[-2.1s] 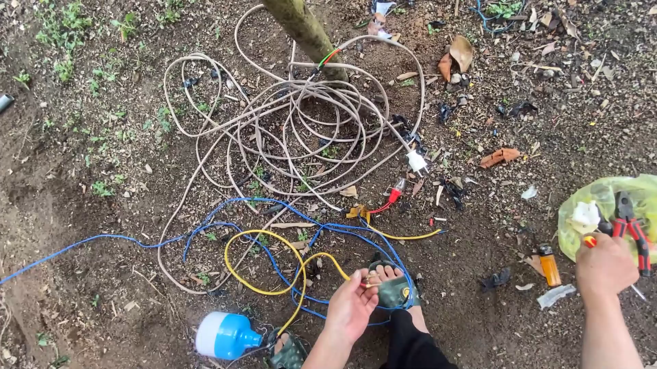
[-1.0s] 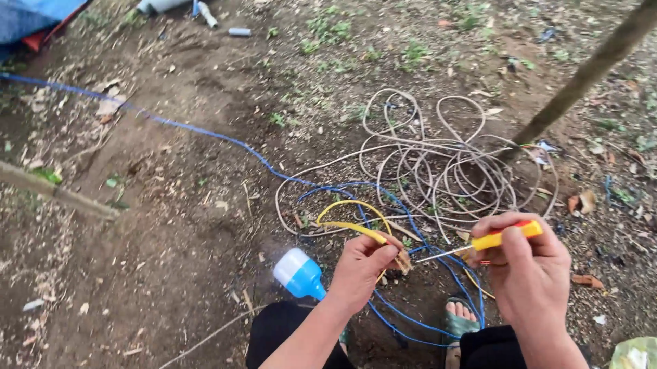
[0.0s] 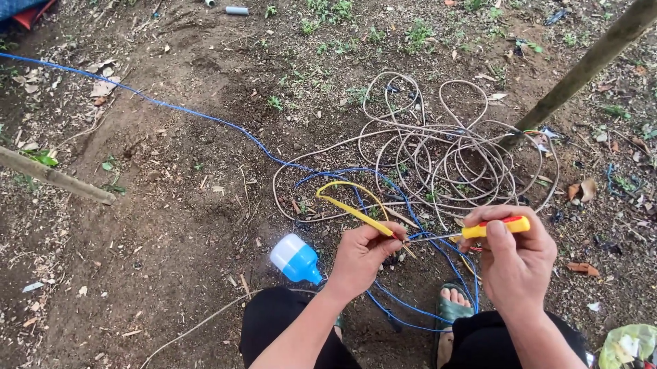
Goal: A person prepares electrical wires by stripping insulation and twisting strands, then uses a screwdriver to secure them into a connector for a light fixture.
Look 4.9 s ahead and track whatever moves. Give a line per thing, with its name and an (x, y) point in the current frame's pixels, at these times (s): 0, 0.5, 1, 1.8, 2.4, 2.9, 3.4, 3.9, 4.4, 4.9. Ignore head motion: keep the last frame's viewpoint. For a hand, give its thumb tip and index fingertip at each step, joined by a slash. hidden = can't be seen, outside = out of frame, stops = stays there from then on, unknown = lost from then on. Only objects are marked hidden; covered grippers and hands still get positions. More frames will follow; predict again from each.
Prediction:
yellow and red screwdriver: (483, 230) (484, 227) (485, 227) (480, 218) (480, 225) (479, 214) (475, 214) (477, 215) (507, 204) (434, 241)
brass plug pin: (409, 251) (409, 252) (411, 252) (411, 262) (414, 269) (415, 269) (415, 267) (414, 266) (409, 248) (405, 235)
brass plug pin: hidden hidden hidden (396, 263) (399, 271) (399, 271) (398, 269) (397, 268) (395, 254) (391, 241)
left hand: (399, 246)/(406, 232) (398, 248)/(409, 235) (398, 249)/(411, 235) (401, 258)/(411, 242) (407, 263)/(415, 248) (407, 262)/(415, 249) (407, 260)/(416, 247) (407, 259)/(415, 246) (399, 240)/(404, 227) (394, 227)/(400, 223)
right hand: (491, 225)/(490, 219) (494, 220)/(493, 216) (497, 219)/(495, 213) (502, 199)/(495, 191) (534, 187)/(490, 220) (487, 203)/(482, 190) (497, 207)/(496, 185) (505, 200)/(498, 191) (526, 181)/(520, 171) (415, 245)/(413, 244)

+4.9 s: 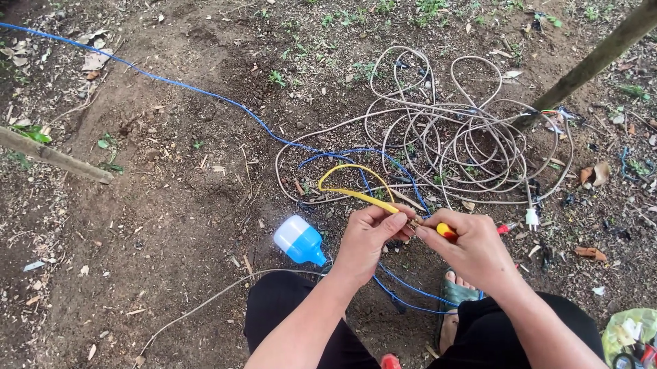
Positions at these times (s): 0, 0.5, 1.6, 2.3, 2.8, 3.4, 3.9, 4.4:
yellow and red screwdriver: (446, 232) (461, 225) (407, 243) (471, 204) (505, 204) (505, 200) (498, 203) (495, 195)
brass plug pin: (416, 224) (429, 217) (389, 233) hidden hidden hidden hidden hidden
brass plug pin: (401, 230) (397, 216) hidden (420, 227) (423, 234) (423, 235) (421, 240) (424, 243)
left hand: (405, 216)/(410, 212) (375, 191)/(382, 192) (374, 202)/(395, 201) (409, 217)/(421, 218) (415, 220)/(423, 228) (418, 222)/(425, 228) (418, 225)/(426, 231) (420, 228)/(427, 237)
right hand: (425, 235)/(423, 234) (435, 227)/(433, 232) (393, 244)/(397, 233) (447, 213)/(445, 210) (541, 193)/(517, 187) (531, 185)/(513, 183) (511, 195)/(498, 177) (517, 191)/(524, 171)

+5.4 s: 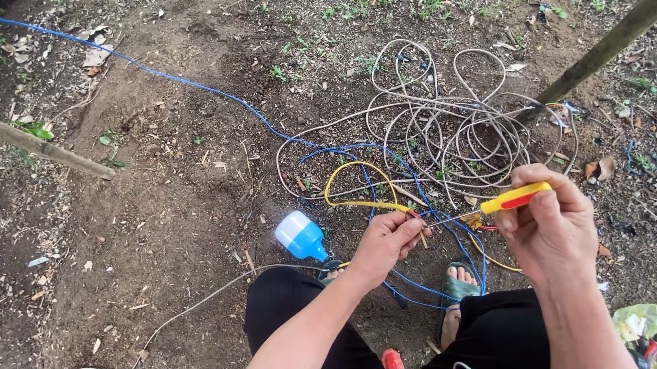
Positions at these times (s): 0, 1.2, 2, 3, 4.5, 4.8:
yellow and red screwdriver: (501, 202) (510, 185) hidden (431, 225) outside outside
short yellow cable: (335, 171) (340, 174) (394, 176) (330, 198) hidden hidden
brass plug pin: (424, 239) (418, 244) (386, 263) hidden (470, 216) (496, 261)
left hand: (420, 221)/(426, 234) (420, 228)/(422, 240) (398, 246)/(397, 258) (222, 228)/(215, 221) (474, 203)/(486, 198) (504, 244)/(513, 251)
right hand: (545, 183)/(532, 179) (490, 199)/(481, 177) (414, 213)/(414, 221) (411, 237)/(398, 215) outside outside

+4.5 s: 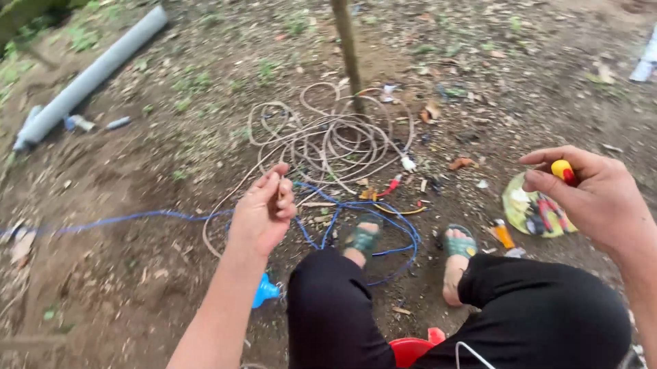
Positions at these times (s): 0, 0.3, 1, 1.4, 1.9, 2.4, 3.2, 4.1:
yellow and red screwdriver: (563, 171) (595, 202) (495, 195) (468, 178) (504, 184) (542, 186) (483, 191) (470, 164)
long blue wire: (228, 212) (228, 212) (228, 212) (228, 212) (228, 212) (228, 212) (270, 157) (340, 169)
brass plug pin: (280, 187) (351, 200) hidden hidden hidden hidden hidden hidden
left hand: (275, 176)/(281, 168) (348, 185)/(357, 185) (424, 184)/(433, 188) (428, 138)/(427, 151) (292, 206)/(293, 204) (285, 231)/(287, 232) (266, 149)/(269, 149) (421, 163)/(426, 170)
right hand: (530, 182)/(528, 165) (558, 209)/(559, 196) (485, 200)/(482, 195) (456, 181)/(463, 176) (491, 182)/(494, 184) (526, 186)/(522, 184) (471, 196)/(469, 195) (452, 163)/(443, 167)

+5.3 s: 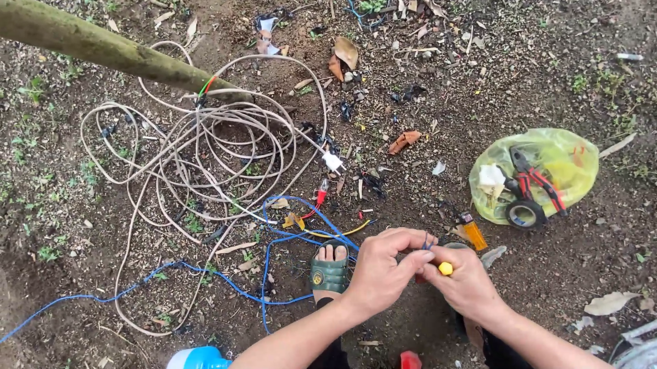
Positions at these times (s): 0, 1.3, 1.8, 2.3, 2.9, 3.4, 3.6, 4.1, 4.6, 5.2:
yellow and red screwdriver: (446, 269) (520, 203) (491, 197) (488, 201) (500, 204) (497, 206) (502, 207) (438, 255) (455, 246) (466, 254)
long blue wire: (265, 301) (268, 283) (265, 277) (260, 278) (257, 279) (258, 277) (254, 279) (254, 285) stops
left hand: (423, 256)/(430, 248) (404, 251)/(409, 248) (407, 251)/(413, 248) (403, 247)/(406, 240) (404, 247)/(406, 241) (397, 241)/(390, 216) (393, 238)/(404, 236) (405, 238)/(411, 225) (398, 234)/(407, 221) (405, 239)/(413, 226)
right hand: (419, 269)/(418, 270) (512, 203)/(514, 193) (482, 197)/(488, 196) (475, 199)/(487, 201) (486, 204)/(500, 201) (488, 208)/(497, 210) (489, 207)/(493, 207) (416, 252)/(418, 246) (424, 246)/(418, 241) (437, 256)/(434, 253)

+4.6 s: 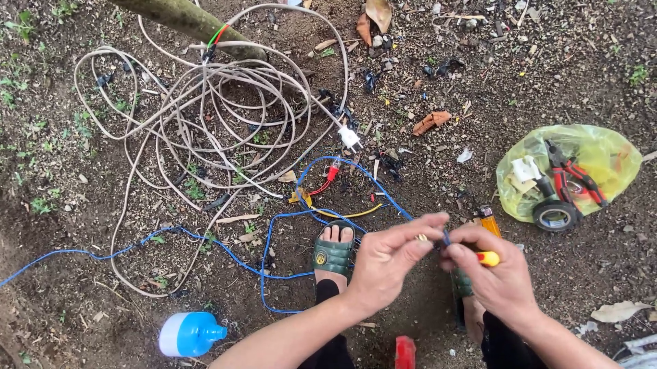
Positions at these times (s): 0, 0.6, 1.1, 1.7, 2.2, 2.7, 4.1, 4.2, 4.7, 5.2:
yellow and red screwdriver: (488, 258) (497, 266) (508, 267) (499, 274) (489, 270) (489, 276) (494, 289) (494, 288) (491, 287) (487, 286)
brass plug pin: (422, 238) (426, 241) (431, 242) (433, 253) hidden hidden (432, 258) stops
left hand: (428, 248)/(441, 234) (434, 251)/(445, 236) (427, 250)/(442, 223) (426, 257)/(438, 247) (434, 261)/(440, 234) (436, 265)/(438, 260) (425, 259)/(432, 255) stops
right hand: (451, 253)/(445, 246) (462, 263)/(459, 259) (469, 264)/(468, 255) (460, 270)/(459, 262) (446, 273)/(450, 260) (454, 271)/(451, 266) (459, 276)/(461, 270) (459, 276)/(461, 270) (457, 274)/(462, 265) (458, 273)/(460, 263)

